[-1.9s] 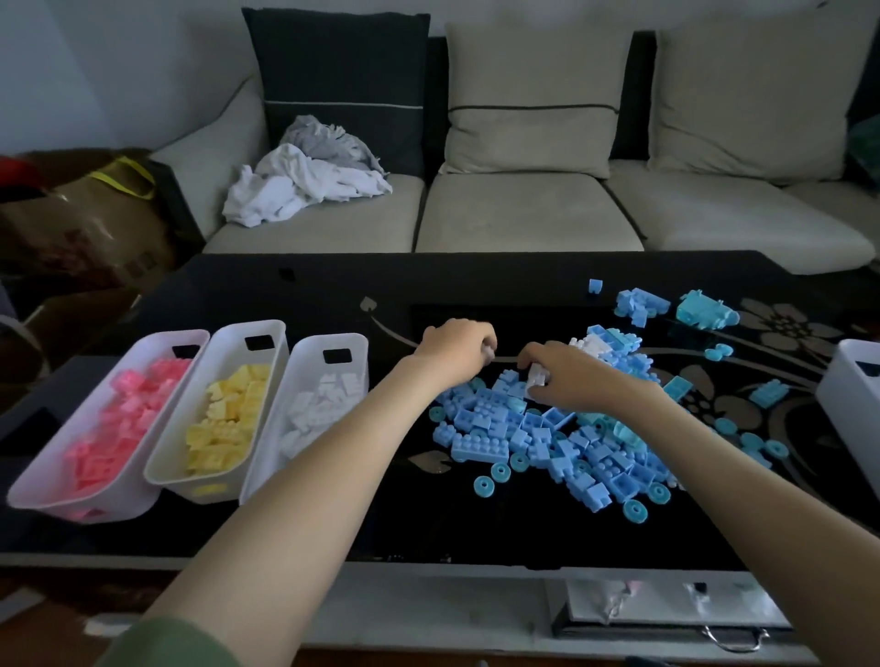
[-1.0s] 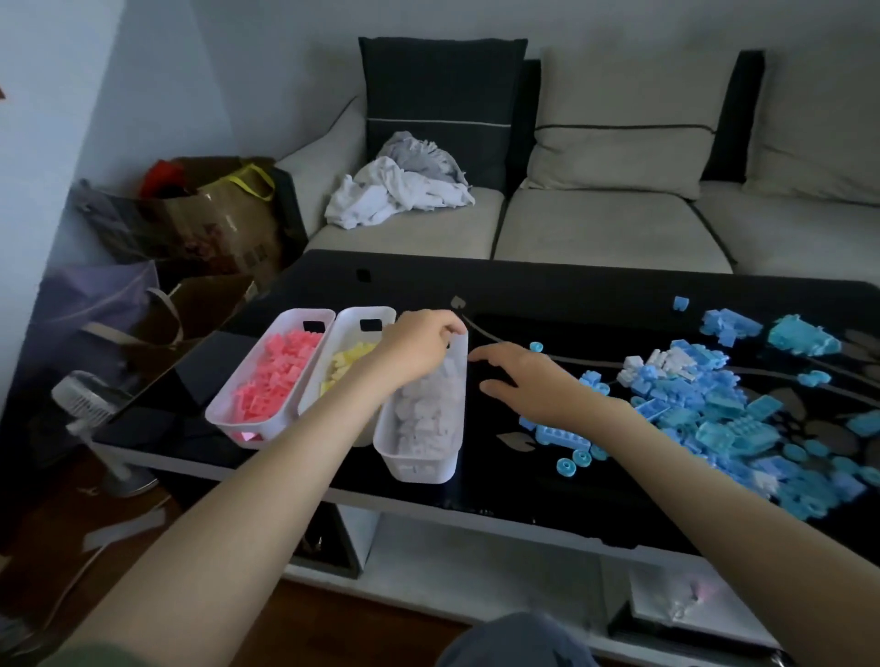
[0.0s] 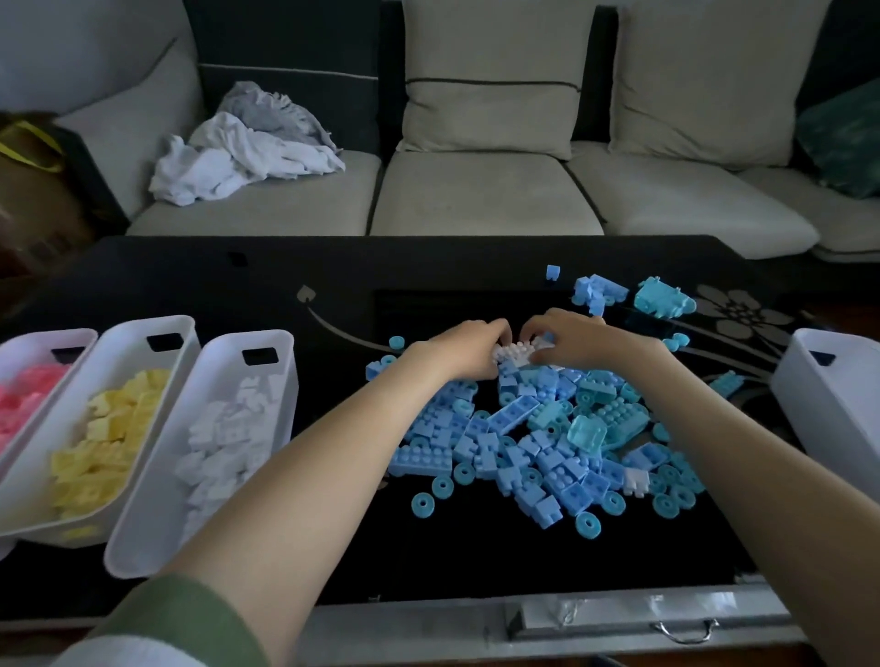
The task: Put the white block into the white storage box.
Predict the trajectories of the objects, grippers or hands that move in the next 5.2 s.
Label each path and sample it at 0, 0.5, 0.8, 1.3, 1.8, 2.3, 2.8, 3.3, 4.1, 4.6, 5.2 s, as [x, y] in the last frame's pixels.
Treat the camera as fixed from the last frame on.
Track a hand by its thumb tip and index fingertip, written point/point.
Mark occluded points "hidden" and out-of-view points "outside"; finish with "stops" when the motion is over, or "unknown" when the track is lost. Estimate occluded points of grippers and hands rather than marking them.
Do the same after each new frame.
white studded block: [505, 355] [484, 357] [461, 338] [394, 316] hidden hidden hidden hidden hidden hidden hidden
white stepped block cluster: [523, 352] [515, 358] [518, 355] [505, 344] [283, 366] [204, 382] [187, 415] hidden hidden hidden hidden
white square block: [635, 481] [635, 481] [635, 481] [635, 481] [635, 481] [635, 481] [635, 481] [635, 481] [640, 462] hidden hidden
left hand: [494, 370]/[508, 344] [475, 356]/[483, 347] [457, 333]/[457, 330] [403, 312]/[399, 305] [230, 380]/[242, 376] [213, 379]/[219, 395] [209, 389]/[223, 403] [414, 357]/[411, 350] [537, 399]/[550, 386] [509, 366]/[500, 371] [521, 366]/[512, 340]
right hand: [528, 355]/[518, 335] [521, 367]/[507, 344] [534, 355]/[518, 339] [523, 327]/[511, 275] [331, 346]/[318, 278] [250, 376]/[232, 301] [222, 406]/[225, 385] [483, 367]/[465, 356] [622, 478]/[619, 457] [601, 401]/[612, 399] [543, 375]/[530, 356]

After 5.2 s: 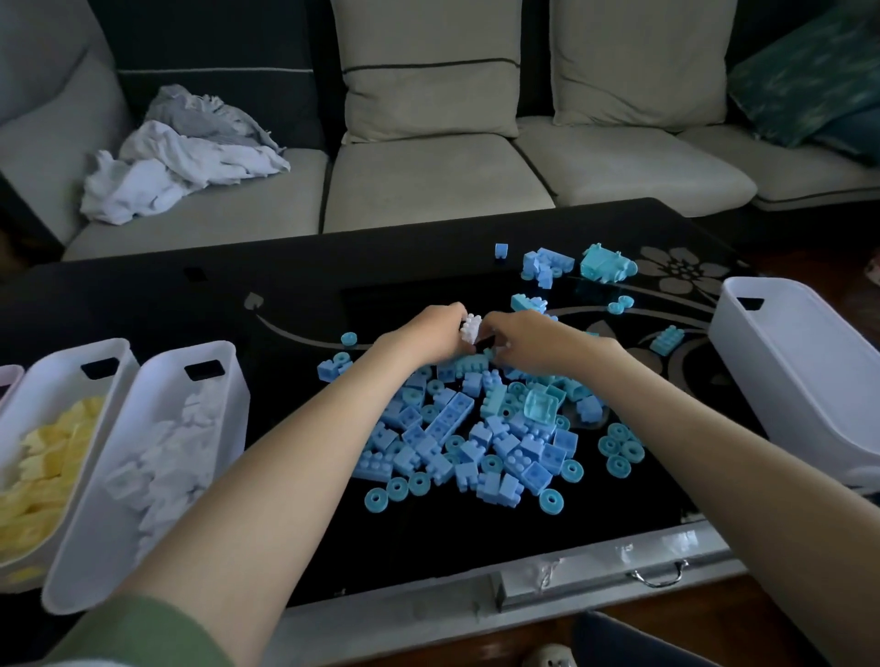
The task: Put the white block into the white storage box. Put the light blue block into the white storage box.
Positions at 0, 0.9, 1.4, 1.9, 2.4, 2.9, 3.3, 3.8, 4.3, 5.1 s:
white box of pink blocks: [6, 385] [6, 385] [6, 385] [6, 385] [6, 385] outside outside stops
white box of yellow blocks: [48, 461] [48, 461] [48, 461] [48, 461] [48, 461] [46, 447] [0, 449] stops
white box of white blocks: [154, 470] [154, 470] [154, 470] [154, 470] [154, 470] [148, 440] [145, 426] [151, 401] stops
white storage box for light blue blocks: [800, 369] [800, 369] [800, 369] [800, 369] [800, 369] [800, 369] [800, 369] [800, 369] [852, 386] [839, 413]
flat white studded block: [470, 329] [482, 332] [405, 324] hidden hidden hidden hidden hidden hidden hidden
left hand: [473, 346]/[463, 322] [483, 312]/[466, 319] [398, 300]/[376, 328] [172, 416]/[143, 455] [88, 434]/[93, 396] [12, 474]/[4, 503] [43, 427]/[31, 413] [489, 336]/[466, 333] [727, 392]/[710, 371] outside/[868, 370]
right hand: [494, 352]/[481, 336] [514, 313]/[510, 313] [414, 300]/[410, 289] [158, 461]/[151, 433] [223, 412]/[218, 380] [126, 506]/[151, 430] [100, 470]/[139, 416] [510, 358]/[516, 330] [804, 386]/[784, 379] [860, 399]/[842, 417]

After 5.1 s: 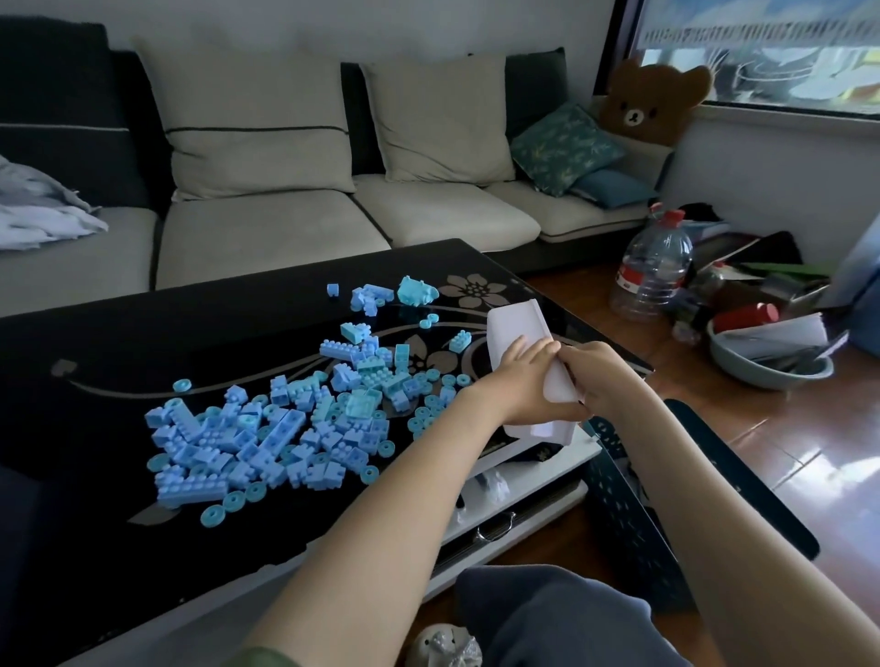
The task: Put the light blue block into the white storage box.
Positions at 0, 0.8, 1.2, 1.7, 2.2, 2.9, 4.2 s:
white storage box for light blue blocks: [536, 364] [646, 340] [544, 295] [170, 386] outside outside outside
empty white storage box: [529, 385] [530, 348] [528, 344] stops
left hand: [586, 410]/[552, 335] [561, 360]/[547, 319] [506, 316]/[517, 338] [158, 354]/[187, 368] outside [200, 498]/[194, 460] [7, 497]/[92, 446]
right hand: [552, 355]/[552, 369] [666, 336]/[653, 338] [561, 284]/[562, 292] [194, 456]/[183, 416] [99, 538]/[49, 565] [253, 480]/[239, 446] [132, 448]/[115, 426]

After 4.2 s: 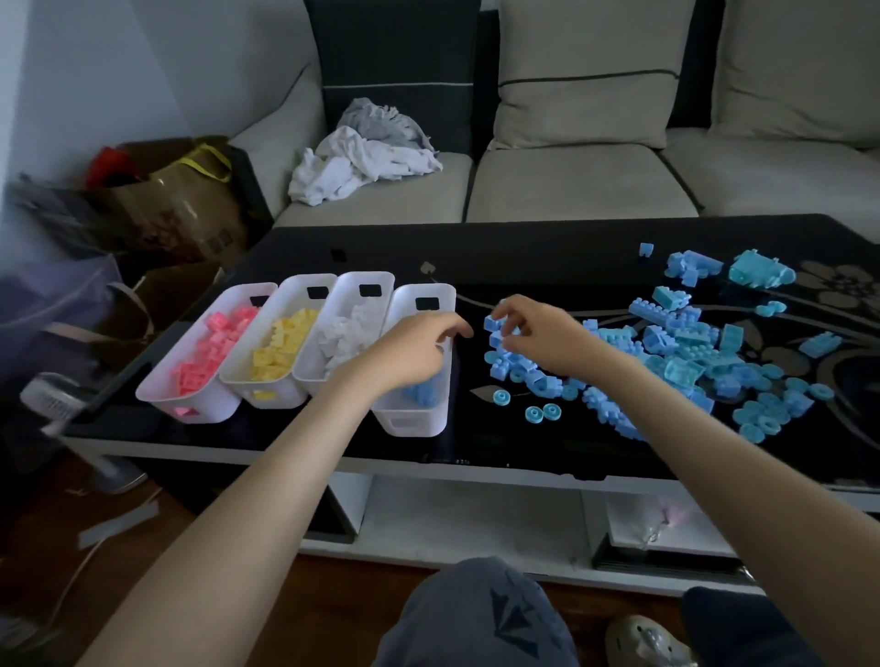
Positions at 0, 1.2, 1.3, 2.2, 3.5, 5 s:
small light blue block: hidden [499, 340] [483, 329] hidden hidden hidden
handful of light blue blocks: hidden hidden hidden [530, 365] [420, 331] hidden
left hand: [428, 343]/[471, 328] [494, 336]/[498, 327] [482, 326]/[484, 315] [507, 362]/[509, 362] [403, 341]/[401, 316] [507, 327]/[502, 309]
right hand: [499, 338]/[489, 318] [538, 364]/[532, 356] [537, 374]/[537, 361] [538, 366]/[530, 358] [410, 336]/[404, 312] [535, 342]/[505, 319]

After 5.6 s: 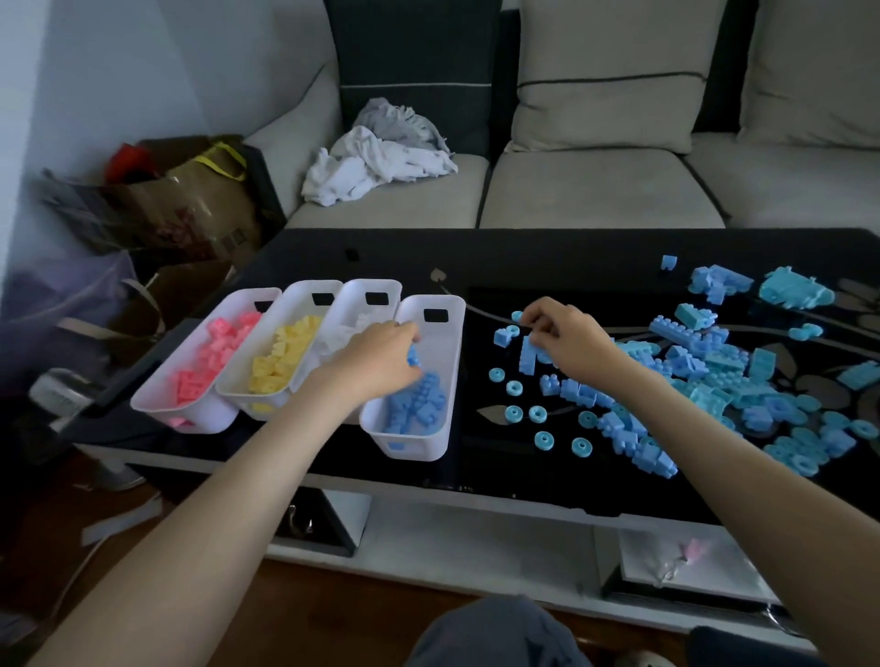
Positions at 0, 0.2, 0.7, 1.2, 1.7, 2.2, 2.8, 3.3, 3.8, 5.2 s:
long light blue block: [528, 353] [511, 341] [530, 357] [467, 314] hidden hidden [413, 391] [413, 391] [413, 391] hidden
small light blue block: [505, 336] [505, 336] [505, 336] [507, 333] [509, 330] [459, 339] [392, 350] hidden hidden hidden
light blue square block: hidden hidden hidden hidden [548, 383] [546, 385] [422, 344] hidden hidden hidden
handful of light blue blocks: hidden hidden hidden hidden hidden hidden [568, 346] [568, 346] [557, 347] [430, 370]
left hand: [421, 364]/[419, 334] [454, 355]/[443, 328] [434, 354]/[407, 364] [400, 307]/[396, 290] [504, 317]/[512, 300] [503, 337]/[505, 335] [404, 356]/[401, 343] [404, 334]/[412, 313] [538, 356]/[537, 335] [403, 355]/[402, 326]
right hand: [534, 333]/[522, 323] [511, 309]/[503, 294] [523, 368]/[523, 343] [474, 325]/[475, 292] [548, 392]/[545, 373] [550, 388]/[537, 371] [423, 347]/[415, 324] [438, 335]/[448, 286] [560, 353]/[545, 325] [431, 357]/[426, 302]

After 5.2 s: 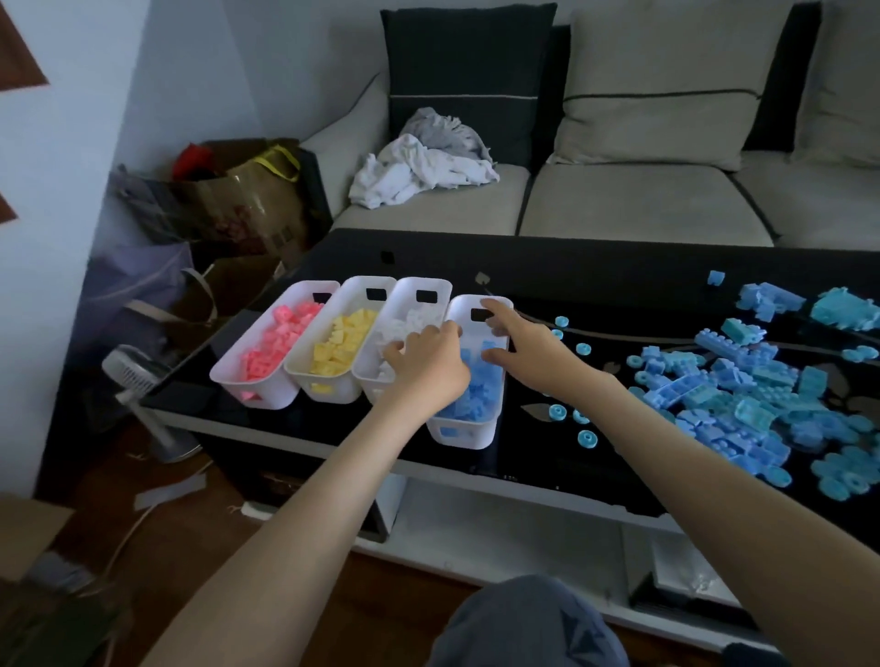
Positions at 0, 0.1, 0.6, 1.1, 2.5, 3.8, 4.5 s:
bunch of light blue blocks: hidden hidden [698, 426] [676, 408] [521, 335] hidden hidden
bunch of light blue blocks: hidden hidden [756, 448] [723, 416] [568, 325] hidden hidden
light blue bricks: hidden hidden hidden hidden hidden [665, 397] [655, 377]
left hand: [458, 349]/[456, 322] [478, 342]/[478, 313] [716, 435]/[684, 394] [674, 408]/[668, 388] [508, 314]/[506, 316] [635, 369]/[646, 374] [628, 360]/[647, 364]
right hand: [483, 352]/[480, 301] [507, 350]/[503, 298] [741, 472]/[753, 430] [724, 427]/[712, 403] [550, 329]/[547, 314] [661, 413]/[647, 377] [679, 378]/[673, 373]

